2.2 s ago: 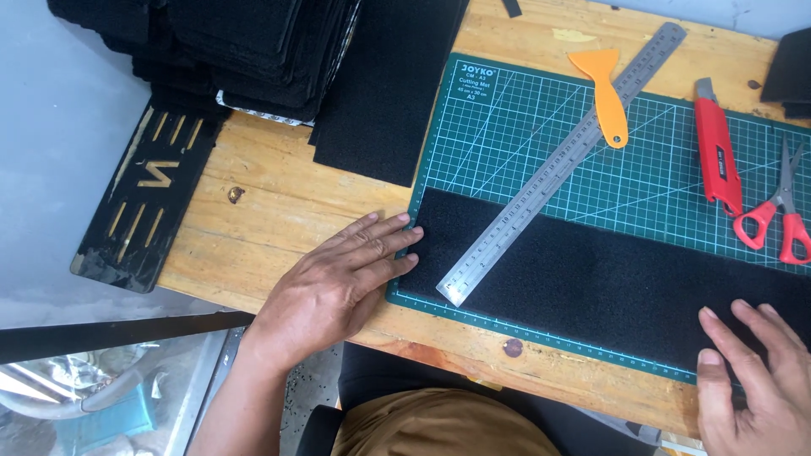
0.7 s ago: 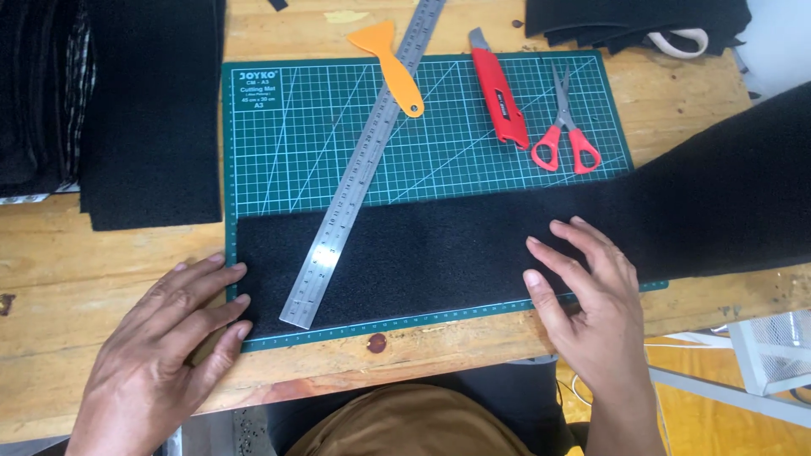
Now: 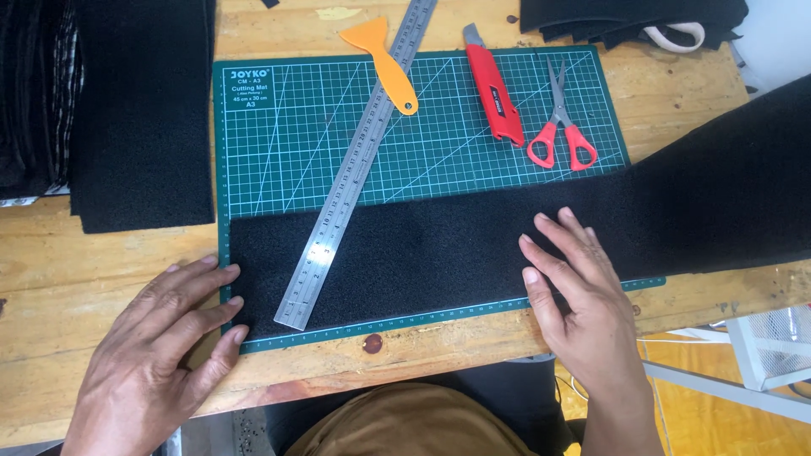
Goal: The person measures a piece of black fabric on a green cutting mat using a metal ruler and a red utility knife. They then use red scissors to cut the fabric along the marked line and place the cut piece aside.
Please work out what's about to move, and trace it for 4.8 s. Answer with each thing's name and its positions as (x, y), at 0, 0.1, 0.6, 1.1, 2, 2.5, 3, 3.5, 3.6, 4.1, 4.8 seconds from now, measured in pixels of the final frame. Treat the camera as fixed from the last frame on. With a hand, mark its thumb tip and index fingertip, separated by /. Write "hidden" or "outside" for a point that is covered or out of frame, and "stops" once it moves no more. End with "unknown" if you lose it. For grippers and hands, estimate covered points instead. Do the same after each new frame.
left hand: (245, 335)/(243, 306) (245, 335)/(244, 300) (238, 333)/(248, 297) (213, 325)/(241, 300) (228, 333)/(234, 295) (226, 328)/(243, 272) (222, 327)/(240, 275) (219, 326)/(238, 278) (219, 326)/(238, 278) (242, 327)/(244, 276) (244, 328)/(248, 278)
right hand: (529, 275)/(519, 243) (530, 275)/(516, 242) (532, 278)/(505, 249) (532, 274)/(507, 250) (541, 273)/(518, 248) (541, 270)/(522, 244) (541, 270)/(521, 245) (542, 270)/(522, 245) (541, 269)/(521, 246) (531, 271)/(505, 248) (532, 274)/(503, 248)

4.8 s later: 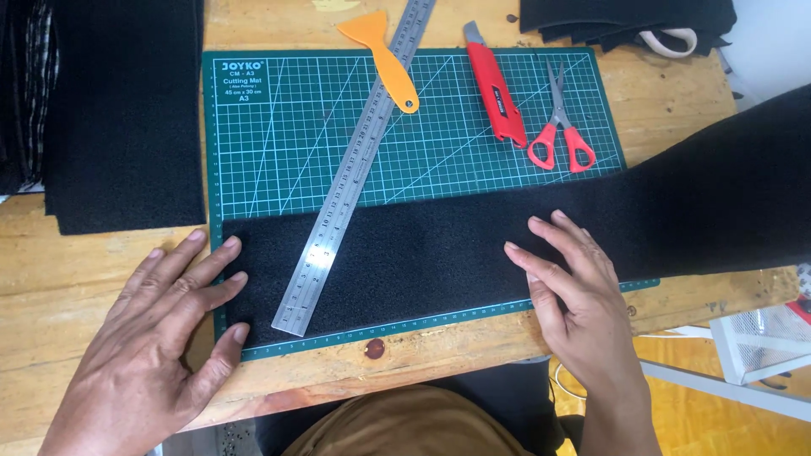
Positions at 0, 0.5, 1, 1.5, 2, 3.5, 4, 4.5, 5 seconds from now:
right hand: (535, 277)/(507, 251) (536, 278)/(508, 252) (536, 277)/(508, 243) (516, 275)/(479, 222) (522, 263)/(496, 218) (516, 262)/(498, 224) (519, 264)/(498, 224) (522, 265)/(500, 225) (522, 267)/(505, 230)

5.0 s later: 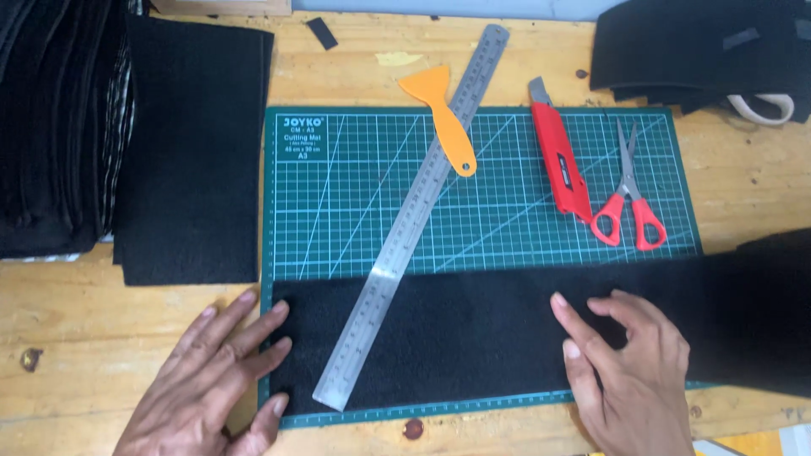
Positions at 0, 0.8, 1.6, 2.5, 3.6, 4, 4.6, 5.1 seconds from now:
left hand: (284, 406)/(288, 347) (277, 366)/(289, 345) (275, 362)/(295, 332) (261, 404)/(281, 356) (262, 416)/(280, 360) (262, 417)/(280, 360) (277, 416)/(286, 355) (279, 412)/(291, 350)
right hand: (573, 350)/(556, 307) (577, 347)/(566, 316) (588, 335)/(624, 340) (575, 337)/(563, 295) (572, 341)/(557, 297) (571, 340)/(558, 296) (567, 349)/(551, 304) (573, 351)/(518, 309)

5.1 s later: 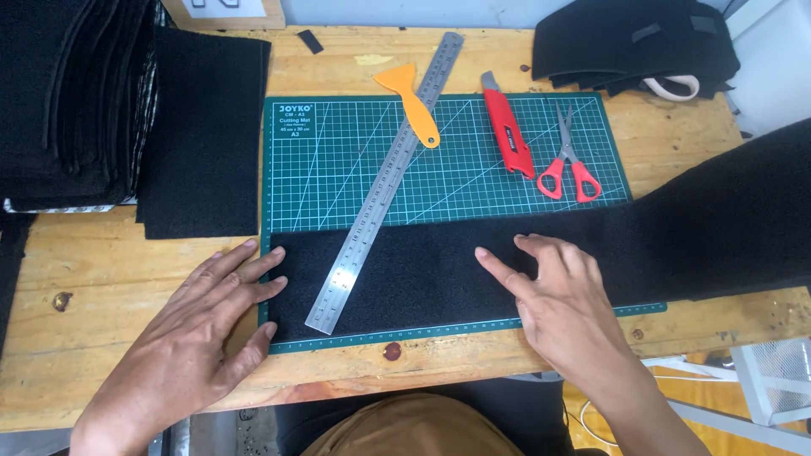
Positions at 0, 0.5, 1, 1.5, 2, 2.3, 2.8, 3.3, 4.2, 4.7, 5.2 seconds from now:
metal ruler: (389, 175) (389, 175) (389, 175) (389, 175) (444, 178) (465, 187) (469, 194) (464, 192) (467, 191) stops
orange plastic scraper: (412, 104) (412, 104) (412, 104) (412, 104) (441, 105) (452, 110) (456, 110) stops
left hand: (276, 333)/(286, 284) (279, 318)/(285, 276) (368, 338)/(338, 273) (360, 337)/(329, 255) (454, 359)/(448, 300) (501, 363)/(496, 316) (459, 320)/(473, 281) (451, 309)/(465, 265) (466, 305)/(474, 263) (492, 317)/(484, 262) (498, 327)/(490, 264)
right hand: (531, 291)/(480, 253) (528, 295)/(479, 255) (523, 293)/(478, 256) (522, 294)/(480, 256) (523, 295)/(481, 255) (522, 294)/(484, 257) (524, 294)/(485, 257) (526, 293)/(485, 256) (525, 294)/(500, 252) (523, 285)/(511, 237) (522, 287)/(508, 240)

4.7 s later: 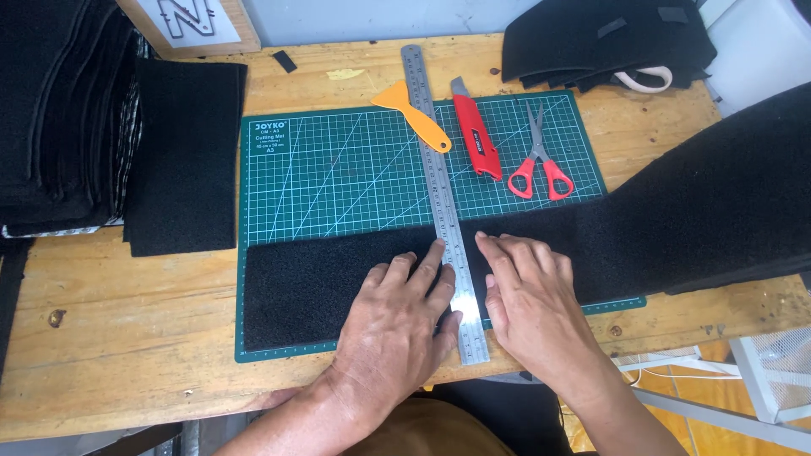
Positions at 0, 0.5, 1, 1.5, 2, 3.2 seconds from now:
left hand: (461, 318)/(452, 263) (465, 327)/(457, 265) (467, 334)/(460, 269) stops
right hand: (491, 284)/(476, 238) (491, 287)/(475, 241) (492, 291)/(467, 242) (499, 293)/(454, 248) stops

